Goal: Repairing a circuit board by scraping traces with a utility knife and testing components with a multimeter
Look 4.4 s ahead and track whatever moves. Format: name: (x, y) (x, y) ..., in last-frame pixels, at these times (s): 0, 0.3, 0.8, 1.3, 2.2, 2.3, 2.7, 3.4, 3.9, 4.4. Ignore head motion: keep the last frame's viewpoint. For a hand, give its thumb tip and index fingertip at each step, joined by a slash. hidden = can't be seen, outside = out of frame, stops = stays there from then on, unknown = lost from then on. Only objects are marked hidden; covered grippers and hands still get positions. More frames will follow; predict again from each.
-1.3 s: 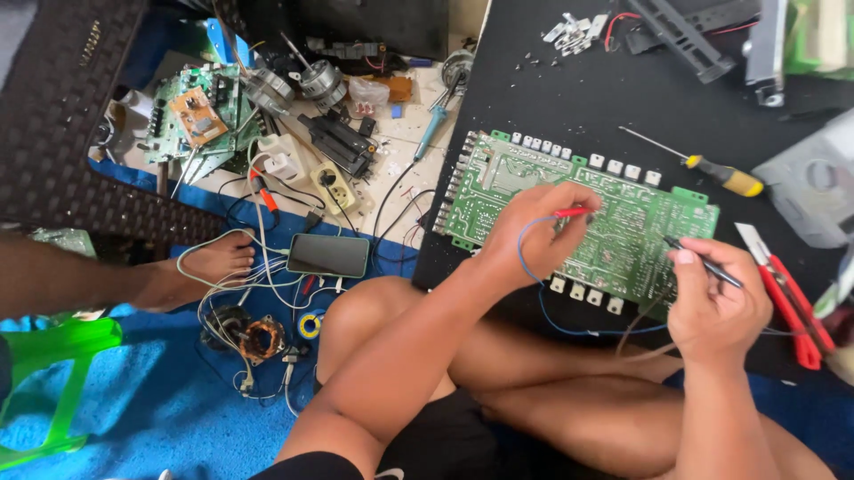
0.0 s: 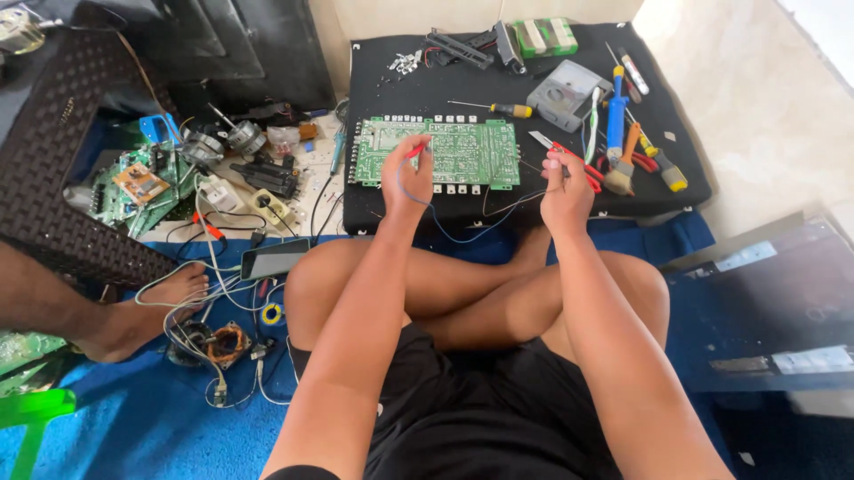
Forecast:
red multimeter probe: (416, 151) (438, 151) (460, 178) (457, 187) (415, 179) (416, 180) (413, 178) (365, 177) (430, 194) (433, 196)
black multimeter probe: (547, 172) (536, 156) (494, 189) (504, 193) (560, 184) (560, 185) (546, 189) (530, 184) (499, 202) (495, 205)
left hand: (428, 149)/(432, 140) (451, 155)/(451, 146) (476, 186)/(468, 182) (471, 190)/(471, 184) (434, 174)/(433, 167) (434, 176)/(434, 169) (426, 179)/(425, 166) (380, 176)/(379, 169) (437, 196)/(436, 179) (441, 198)/(438, 188)
right hand: (553, 160)/(548, 156) (519, 155)/(525, 144) (474, 194)/(476, 178) (478, 194)/(486, 180) (549, 178)/(538, 175) (549, 180)/(538, 177) (531, 187)/(526, 182) (519, 183)/(515, 179) (483, 207)/(481, 196) (481, 212)/(478, 202)

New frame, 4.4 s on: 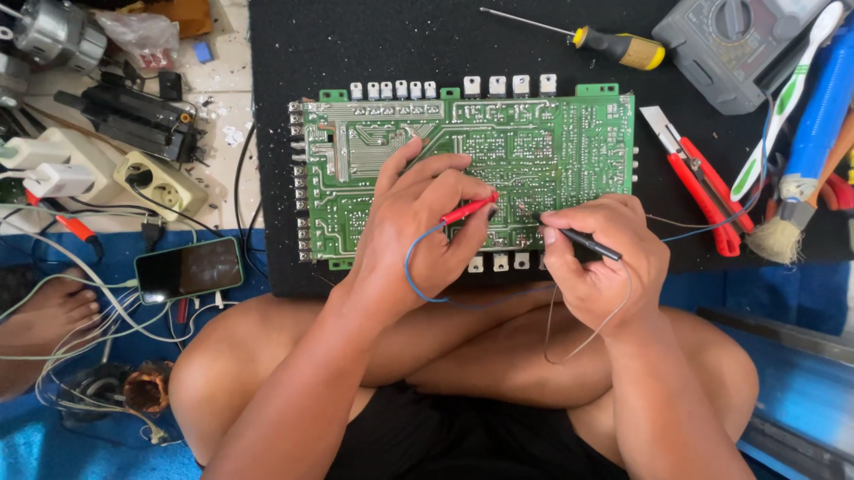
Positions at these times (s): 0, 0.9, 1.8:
red multimeter probe: (468, 209) (468, 210) (466, 235)
black multimeter probe: (583, 241) (586, 237) (609, 250)
left hand: (483, 212)/(482, 200) (482, 214)/(483, 201) (496, 226)/(512, 210)
right hand: (550, 236)/(551, 225) (550, 234)/(550, 224) (578, 245)/(592, 238)

